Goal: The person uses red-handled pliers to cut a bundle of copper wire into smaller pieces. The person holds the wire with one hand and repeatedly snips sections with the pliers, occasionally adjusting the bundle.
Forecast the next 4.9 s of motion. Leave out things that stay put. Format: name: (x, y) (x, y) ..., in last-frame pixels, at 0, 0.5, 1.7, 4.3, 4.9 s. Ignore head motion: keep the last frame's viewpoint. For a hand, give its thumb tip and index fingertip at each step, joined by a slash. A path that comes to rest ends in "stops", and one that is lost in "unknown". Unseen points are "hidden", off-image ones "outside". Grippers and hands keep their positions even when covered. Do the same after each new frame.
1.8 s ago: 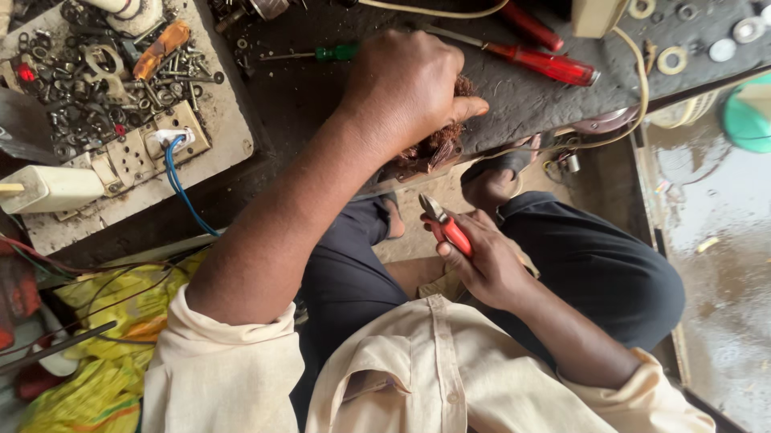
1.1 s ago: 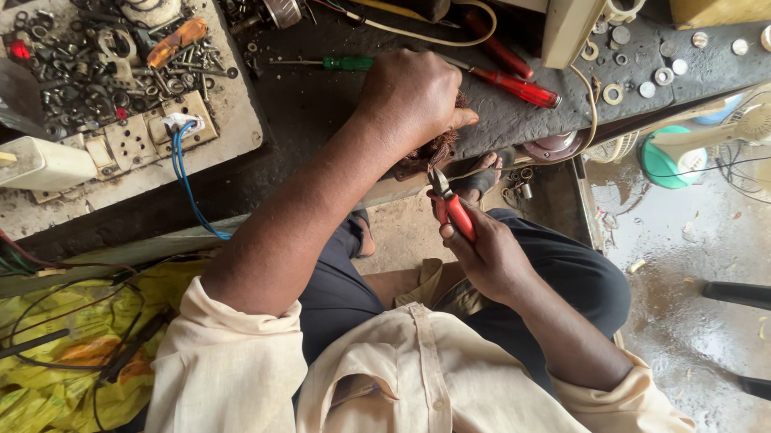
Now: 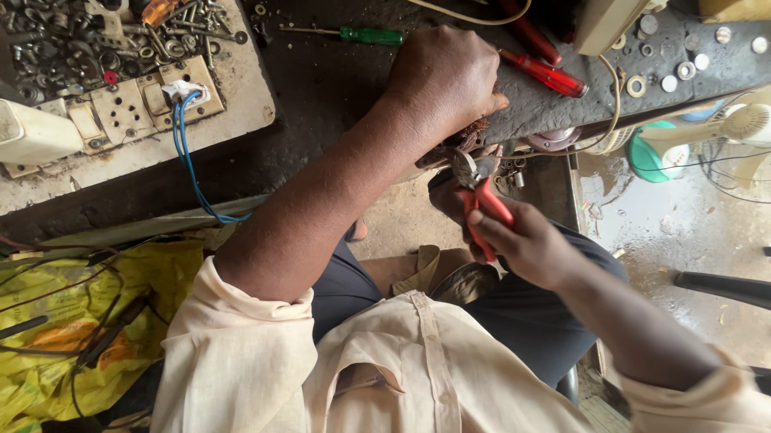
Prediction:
red-handled cutting pliers: (479, 196) (461, 195) (489, 225) (465, 200) (464, 202)
left hand: (505, 103)/(467, 75) (497, 110)/(463, 84) (486, 107)/(477, 110) unknown
right hand: (473, 219)/(467, 226) (438, 206)/(443, 192) (484, 247)/(490, 251) (453, 208)/(454, 188) (452, 213)/(457, 189)

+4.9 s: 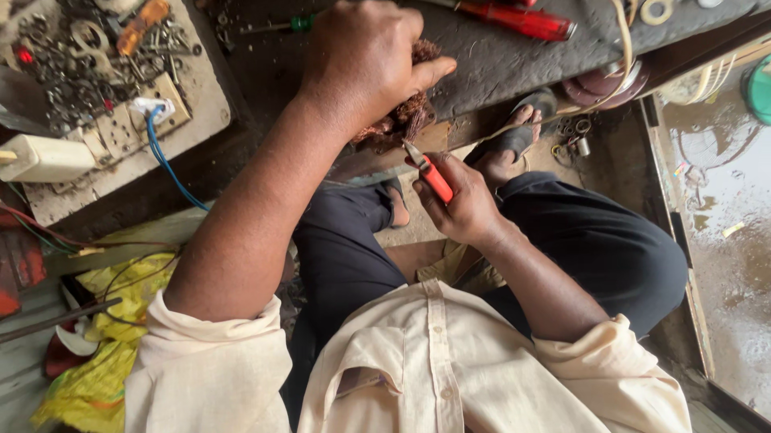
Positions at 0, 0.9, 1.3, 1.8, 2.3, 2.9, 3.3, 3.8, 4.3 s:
red-handled cutting pliers: (430, 174) (428, 185) (433, 190) (437, 195) (445, 199) (449, 195) stops
copper wire bundle on metal core: (404, 108) (405, 119) (413, 113) (425, 126) hidden hidden hidden hidden hidden
left hand: (449, 68)/(398, 47) (453, 76)/(402, 60) (456, 72)/(407, 58) (457, 79)/(417, 56) (438, 57)/(411, 64) (418, 61)/(410, 60) (417, 55)/(408, 56) (415, 57)/(403, 54) (413, 48)/(401, 50)
right hand: (418, 187)/(421, 160) (421, 189)/(425, 154) (423, 204)/(430, 159) (429, 218)/(440, 178) (433, 220)/(446, 185) (438, 215)/(447, 190) (444, 218)/(446, 201) (463, 215)/(462, 199) (457, 221)/(445, 202)

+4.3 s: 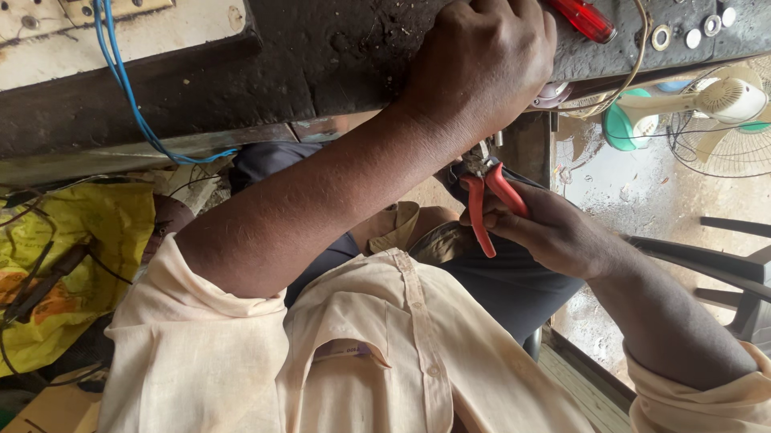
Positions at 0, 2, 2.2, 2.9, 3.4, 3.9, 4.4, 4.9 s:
red-handled cutting pliers: (488, 188) (472, 168) (462, 167) (427, 165) (506, 166) (535, 31) (533, 45) (533, 45)
copper wire bundle on metal core: hidden (478, 104) (475, 97) (462, 101) (460, 93) (463, 91) (454, 101) (469, 100)
left hand: (511, 23)/(501, 21) (535, 42)/(511, 22) (536, 52)/(510, 24) (524, 69)/(485, 36) (526, 61)/(484, 14) (532, 54)/(487, 13) (531, 55)/(490, 17) (544, 64)/(494, 21)
right hand: (492, 221)/(472, 197) (459, 197)/(458, 180) (450, 187)/(450, 163) (445, 180)/(449, 153) (529, 201)/(536, 167) (537, 79)/(582, 35) (482, 121)/(482, 99) (491, 124)/(500, 109)

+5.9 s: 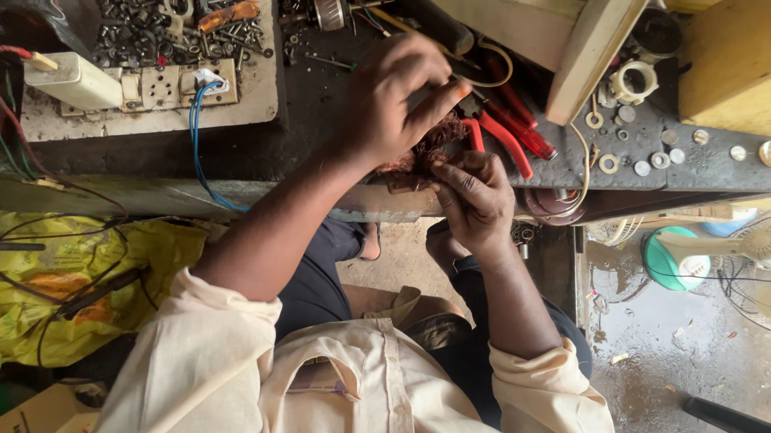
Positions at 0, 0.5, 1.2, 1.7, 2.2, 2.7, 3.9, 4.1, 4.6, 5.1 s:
copper wire bundle on metal core: (422, 150) (427, 150) (430, 150) stops
left hand: (464, 90)/(433, 92) (429, 204)/(416, 182) (431, 202)/(419, 180) (424, 195)/(420, 189) (408, 190)/(409, 189) (427, 193)/(411, 188) (410, 192)/(423, 174) (413, 194)/(417, 186) (416, 199)/(410, 196) (422, 201)/(413, 193)
right hand: (435, 185)/(439, 165) (441, 186)/(448, 173) (451, 189)/(455, 172) (445, 194)/(446, 176) (455, 186)/(461, 176) (441, 194)/(446, 173) (450, 187)/(458, 175) (447, 188)/(456, 176) (435, 195)/(441, 175) (433, 194)/(433, 181)

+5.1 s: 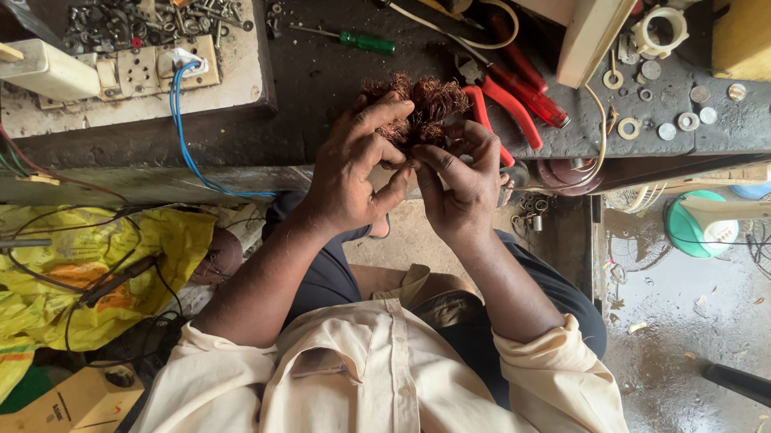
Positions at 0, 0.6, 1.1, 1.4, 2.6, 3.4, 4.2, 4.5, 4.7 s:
left hand: (406, 170)/(395, 162) (410, 159)/(403, 147) (396, 151)/(392, 150) (401, 153)/(392, 149) (404, 170)/(397, 148) (396, 155)/(399, 146) (408, 166)/(401, 149) (408, 159)/(400, 148) (402, 141)/(394, 131)
right hand: (418, 162)/(416, 148) (434, 149)/(441, 141) (434, 149)/(442, 141) (434, 149)/(442, 141) (435, 150)/(444, 142) (439, 145)/(447, 139) (452, 143)/(452, 132) (449, 147)/(451, 131) (443, 156)/(458, 119)

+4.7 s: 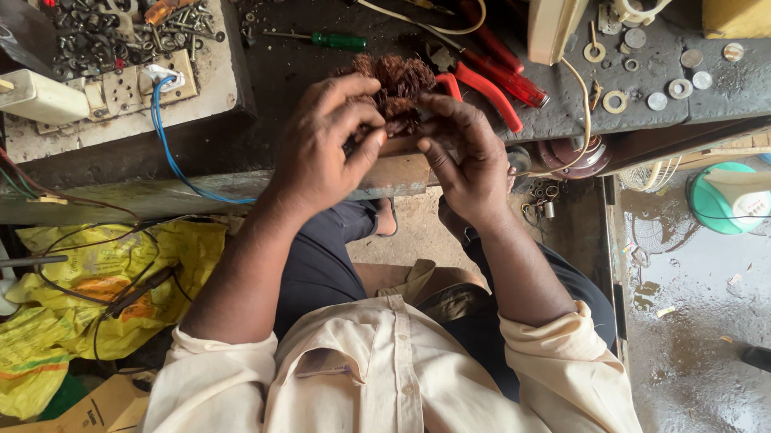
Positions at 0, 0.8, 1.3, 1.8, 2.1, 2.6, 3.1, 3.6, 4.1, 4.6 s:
red-handled cutting pliers: (469, 85) (469, 85) (469, 85) (469, 85) (469, 85) (469, 85) (469, 85) (469, 85) (469, 85) (483, 59)
copper wire bundle on metal core: (392, 99) (383, 84) (383, 82) (386, 95) (383, 100) (374, 103) (376, 101) (377, 93) (386, 85) (393, 87)
left hand: (379, 132)/(370, 123) (363, 80)/(366, 81) (359, 78)/(362, 79) (378, 134)/(369, 114) (381, 151)/(371, 118) (377, 161)/(309, 53) (377, 163)/(329, 43) (380, 155)/(343, 39) (391, 145)/(348, 20) (393, 141)/(370, 29)
right hand: (423, 144)/(434, 105) (408, 144)/(415, 103) (405, 144)/(415, 100) (405, 149)/(417, 106) (409, 149)/(420, 107) (405, 156)/(417, 114) (403, 154)/(416, 112) (399, 151)/(419, 106) (420, 143)/(437, 101) (482, 124)/(504, 85)

